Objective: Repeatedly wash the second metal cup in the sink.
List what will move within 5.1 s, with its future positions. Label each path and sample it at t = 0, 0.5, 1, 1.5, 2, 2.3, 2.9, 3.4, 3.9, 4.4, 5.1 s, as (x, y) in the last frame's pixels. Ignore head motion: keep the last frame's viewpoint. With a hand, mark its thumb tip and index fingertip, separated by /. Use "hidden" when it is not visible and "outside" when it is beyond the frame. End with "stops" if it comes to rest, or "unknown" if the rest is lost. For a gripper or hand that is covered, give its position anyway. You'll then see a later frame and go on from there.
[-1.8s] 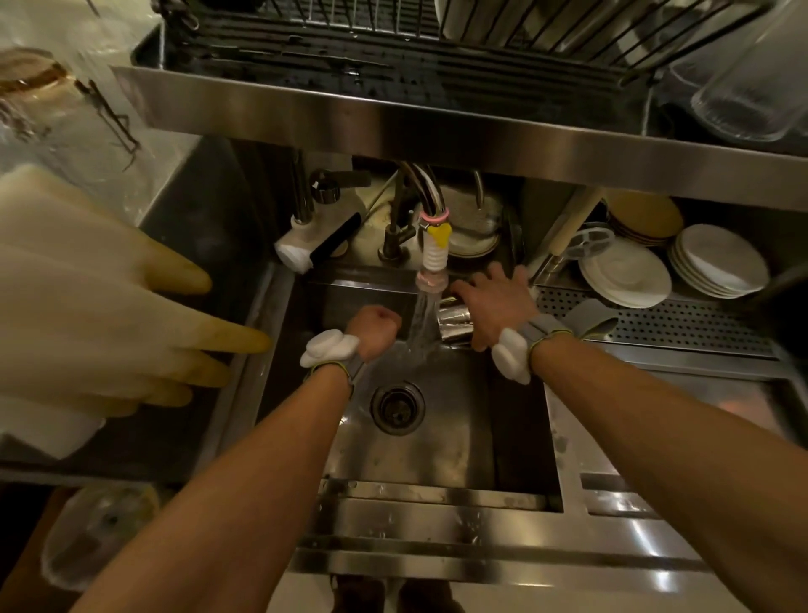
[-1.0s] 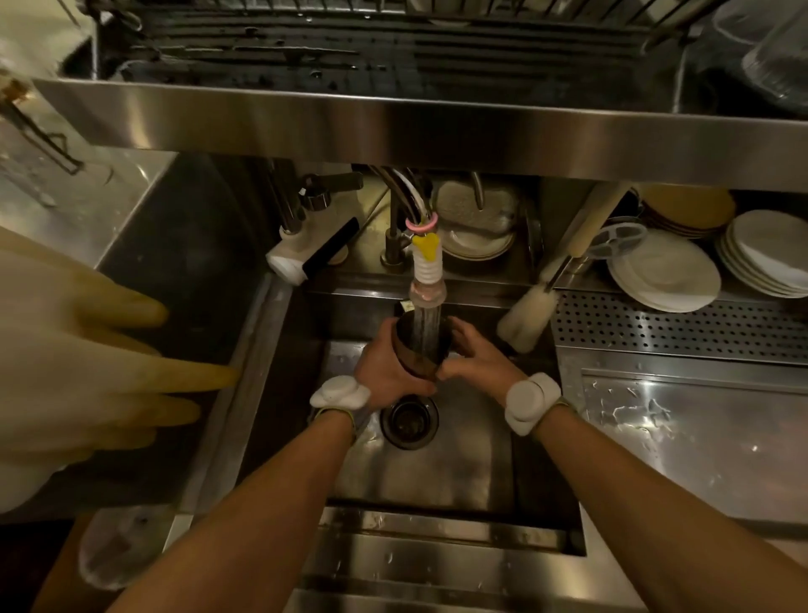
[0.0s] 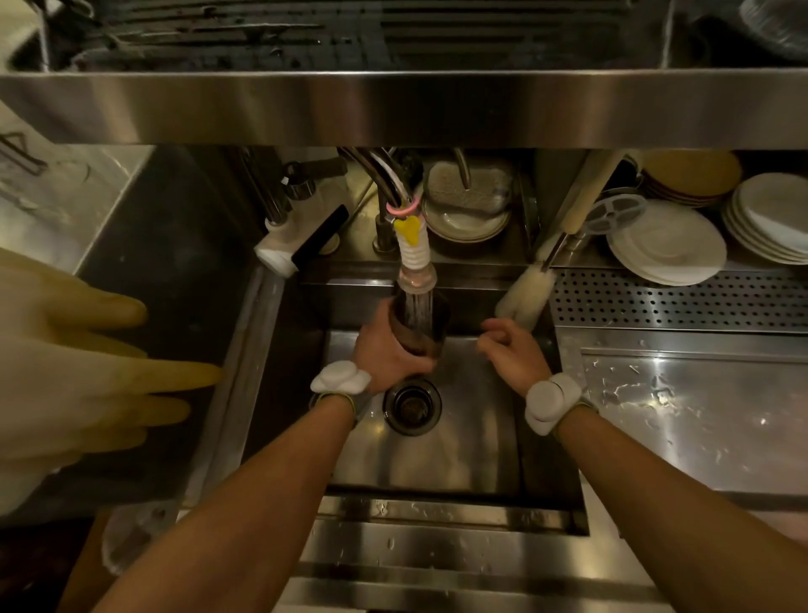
stainless steel cup with handle: (418, 326) (409, 316) (431, 341) (424, 344) (421, 339) (416, 351) (416, 339) (415, 349) (419, 353) (423, 334) (414, 343)
left hand: (438, 364)/(404, 301) (434, 357)/(399, 296) (452, 361)/(413, 316) (410, 308)/(413, 324) (389, 302)/(395, 314) (431, 344)/(412, 320) (412, 312)/(414, 323) (413, 304)/(410, 327) (412, 297)/(416, 335) (421, 289)/(438, 326) (395, 282)/(410, 301)
right hand: (476, 341)/(479, 323) (470, 346)/(472, 328) (408, 346)/(436, 316) (429, 311)/(417, 326) (409, 336)/(441, 326) (415, 355)/(427, 329) (420, 326)/(429, 313) (424, 311)/(423, 327) (426, 293)/(424, 330) (439, 300)/(427, 317) (425, 299)/(431, 319)

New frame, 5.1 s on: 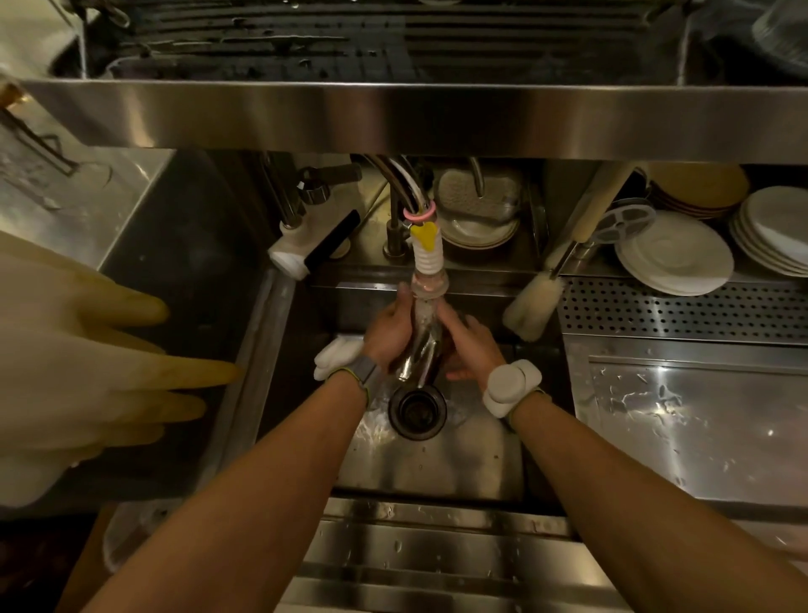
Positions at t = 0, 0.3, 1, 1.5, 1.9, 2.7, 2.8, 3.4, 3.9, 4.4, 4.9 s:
stainless steel cup with handle: (423, 346) (426, 344) (437, 322) (414, 325) (427, 336) (430, 332) (428, 333) (425, 347) (432, 335) (427, 325) (421, 332)
left hand: (405, 286)/(419, 305) (382, 294)/(396, 316) (364, 299)/(380, 320) (363, 295)/(373, 324) (395, 292)/(411, 308) (403, 283)/(419, 312) (394, 282)/(415, 310) (366, 290)/(393, 317) (413, 303)/(425, 319) (434, 305)/(416, 296) (412, 299)/(402, 301)
right hand: (435, 303)/(440, 323) (399, 360)/(423, 329) (418, 361)/(455, 299) (401, 369)/(432, 304) (433, 315)/(421, 321) (443, 307)/(435, 328) (437, 304)/(433, 326) (436, 315)/(414, 334) (425, 359)/(439, 313) (411, 374)/(436, 305) (409, 379)/(429, 306)

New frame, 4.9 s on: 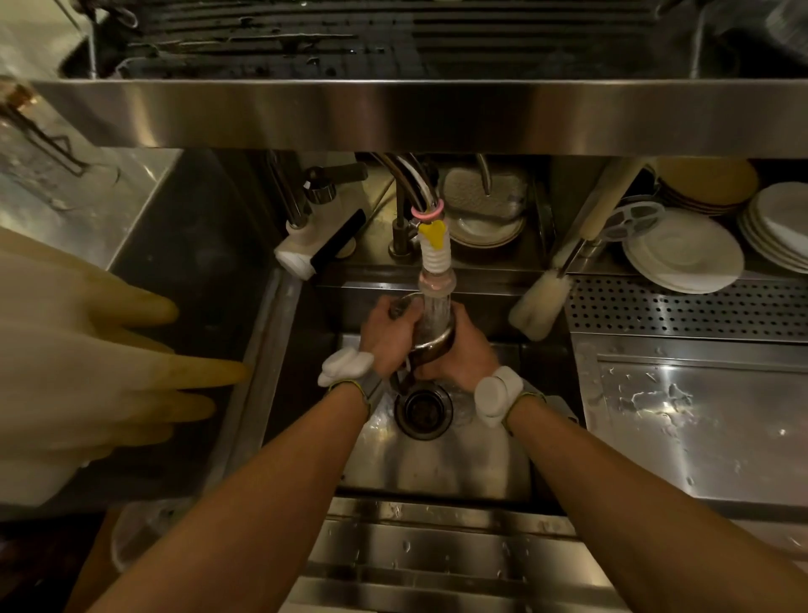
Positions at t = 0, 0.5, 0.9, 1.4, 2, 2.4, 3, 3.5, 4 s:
left hand: (419, 298)/(408, 301) (401, 289)/(428, 315) (414, 294)/(423, 308) (434, 307)/(420, 304) (402, 308)/(421, 301) (386, 302)/(399, 322) (395, 275)/(371, 260) (376, 201)/(351, 164) (369, 196)/(347, 170)
right hand: (416, 379)/(435, 305) (422, 309)/(433, 299) (435, 311)/(428, 305) (447, 289)/(438, 300) (399, 353)/(430, 300) (413, 362)/(448, 300) (416, 364)/(447, 297) stops

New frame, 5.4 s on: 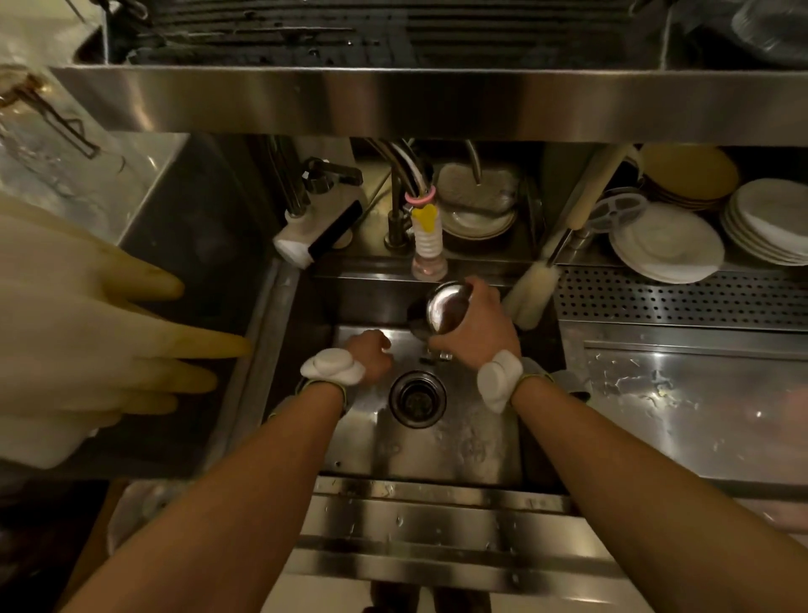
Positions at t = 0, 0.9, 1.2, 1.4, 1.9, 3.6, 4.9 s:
stainless steel cup with handle: (444, 312) (425, 338) (411, 343) (407, 341) (429, 324) (425, 360) (423, 338)
left hand: (389, 357)/(386, 345) (441, 340)/(423, 327) (427, 344)/(391, 321) (426, 343)/(389, 316) (402, 312)/(411, 308) (426, 391)/(404, 338) (423, 372)/(414, 328)
right hand: (426, 341)/(467, 281) (409, 380)/(441, 306) (392, 387)/(421, 305) (400, 391)/(418, 308) (408, 359)/(446, 293) (427, 399)/(432, 338) (420, 380)/(434, 323)

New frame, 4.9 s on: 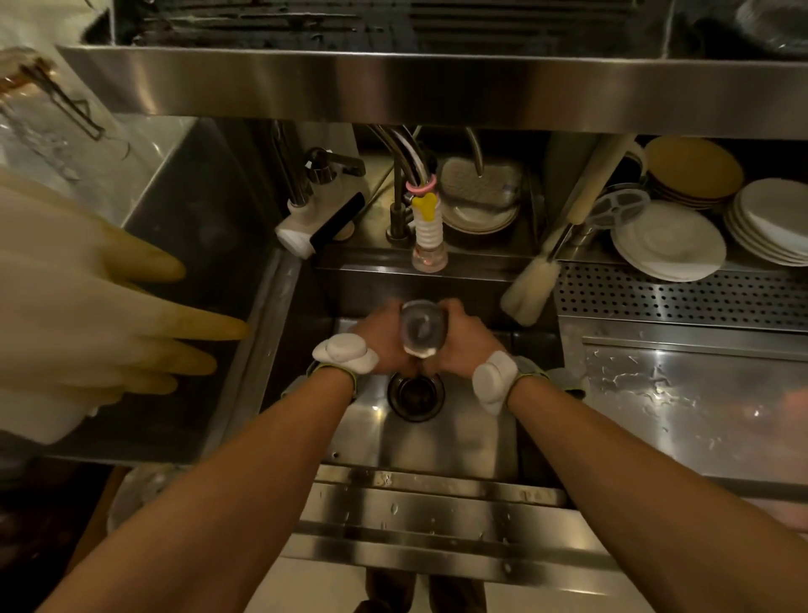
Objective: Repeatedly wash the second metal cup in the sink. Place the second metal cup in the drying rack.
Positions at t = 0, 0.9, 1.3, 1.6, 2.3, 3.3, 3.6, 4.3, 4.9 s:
stainless steel cup with handle: (422, 330) (420, 324) (421, 322) (416, 342) (415, 328) (416, 293) (321, 102) hidden outside
left hand: (421, 364)/(413, 320) (417, 355)/(405, 303) (420, 357)/(407, 304) (413, 378)/(406, 337) (409, 371)/(399, 298) (400, 372)/(417, 217) (308, 272)/outside unknown
right hand: (418, 371)/(434, 316) (412, 361)/(435, 306) (413, 362)/(436, 304) (414, 383)/(430, 327) (398, 377)/(432, 296) (401, 364)/(436, 237) (277, 271)/outside unknown

